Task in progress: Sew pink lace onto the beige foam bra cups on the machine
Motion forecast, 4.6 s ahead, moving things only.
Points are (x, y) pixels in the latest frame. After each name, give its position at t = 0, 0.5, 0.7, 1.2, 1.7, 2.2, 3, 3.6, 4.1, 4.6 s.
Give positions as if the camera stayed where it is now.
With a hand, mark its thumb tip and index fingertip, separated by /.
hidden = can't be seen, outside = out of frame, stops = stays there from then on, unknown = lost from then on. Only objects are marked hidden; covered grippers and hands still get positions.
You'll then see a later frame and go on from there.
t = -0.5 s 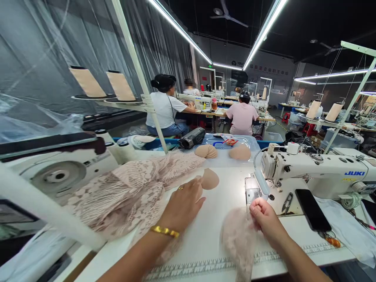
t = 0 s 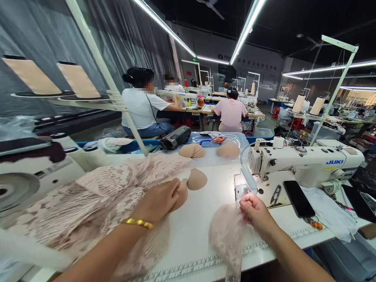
pink lace piece: (228, 235) (232, 239) (228, 245) (214, 194) (203, 203) (204, 206) (213, 192) (216, 188) (213, 187) (222, 217)
beige foam bra cup: hidden (230, 230) (221, 244) (220, 198) (238, 209) (241, 206) (246, 205) (244, 200) (240, 188) (227, 226)
right hand: (240, 200)/(242, 206) (239, 213)/(242, 202) (235, 226)/(233, 213) (239, 203)/(230, 203) (251, 205)/(245, 210) (254, 205)/(246, 210) (256, 202)/(254, 205) (258, 201)/(255, 204) (254, 198)/(254, 202) (234, 237)/(238, 215)

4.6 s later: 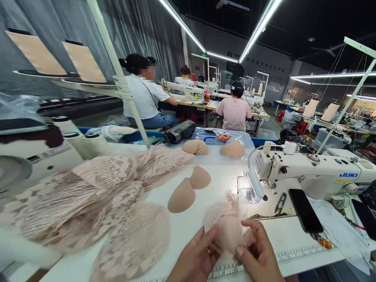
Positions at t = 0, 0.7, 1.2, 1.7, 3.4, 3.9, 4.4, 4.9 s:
pink lace piece: (224, 223) (235, 237) (238, 234) (240, 233) (244, 231) (243, 228) (243, 226) (248, 220)
beige foam bra cup: (229, 233) (241, 238) (244, 236) (247, 236) (249, 220) (249, 215) (248, 212) (249, 206)
right hand: (237, 248)/(241, 222) (246, 251)/(251, 217) (250, 245)/(253, 214) (252, 243)/(254, 220) (263, 205)/(257, 215) unknown

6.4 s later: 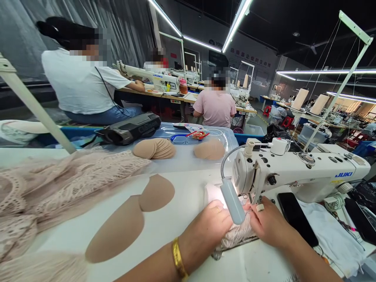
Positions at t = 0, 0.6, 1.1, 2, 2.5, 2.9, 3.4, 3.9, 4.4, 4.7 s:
pink lace piece: (232, 227) (226, 229) (229, 221) (227, 217) (228, 217) (227, 218) (219, 204) (217, 191) stops
beige foam bra cup: (223, 210) (226, 225) (230, 224) (230, 219) (231, 219) (230, 220) (223, 208) (221, 194) (223, 190) (223, 190)
left hand: (227, 223)/(233, 231) (212, 253)/(228, 242) (217, 230)/(230, 231) (220, 220)/(226, 225) (222, 221)/(231, 224) (220, 225)/(228, 226) (230, 242)/(229, 247) (224, 217)/(224, 226) outside/(205, 273) outside
right hand: (254, 213)/(244, 212) (245, 225)/(235, 227) (250, 220)/(237, 219) (256, 212)/(245, 211) (256, 211)/(246, 212) (256, 214)/(245, 213) (253, 230)/(252, 240) (249, 221)/(246, 228) (257, 210)/(250, 209) (243, 230)/(238, 234)

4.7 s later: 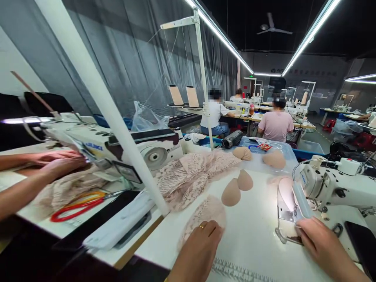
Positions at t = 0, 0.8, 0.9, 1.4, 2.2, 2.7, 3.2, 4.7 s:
pink lace piece: (204, 219) (245, 256) (245, 255) (262, 243) (267, 254) (269, 202) (269, 201) (271, 192)
beige foam bra cup: (244, 181) (244, 181) (244, 181) (247, 176) (271, 242) (276, 218) (282, 219) (280, 208)
right hand: (302, 229)/(296, 231) (264, 245)/(260, 246) (269, 246)/(261, 244) (276, 213)/(277, 223) (287, 236)/(282, 235) (290, 225)/(290, 235) (305, 230)/(298, 233) (305, 228)/(303, 231)

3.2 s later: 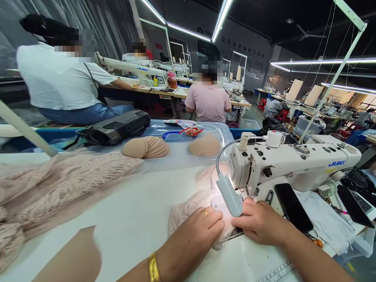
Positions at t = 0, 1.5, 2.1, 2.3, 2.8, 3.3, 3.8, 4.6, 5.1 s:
pink lace piece: (194, 215) (198, 199) (197, 194) (203, 215) (185, 261) outside outside outside outside
beige foam bra cup: (219, 223) (218, 209) (213, 199) (213, 225) (190, 278) outside outside outside outside
right hand: (245, 221)/(238, 229) (245, 216)/(244, 221) (241, 212)/(241, 219) (219, 231)/(221, 211) outside (216, 281)/(221, 223) (219, 263)/(230, 226) outside/(225, 227) outside/(227, 228)

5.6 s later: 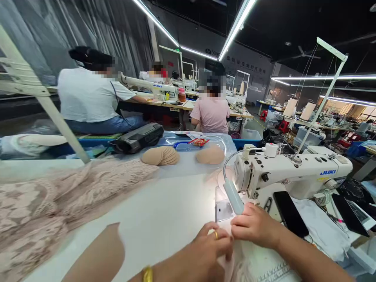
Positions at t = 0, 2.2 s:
pink lace piece: (235, 255) (234, 242)
beige foam bra cup: (230, 239) (229, 220)
right hand: (235, 228)/(235, 239) (253, 222)/(254, 230)

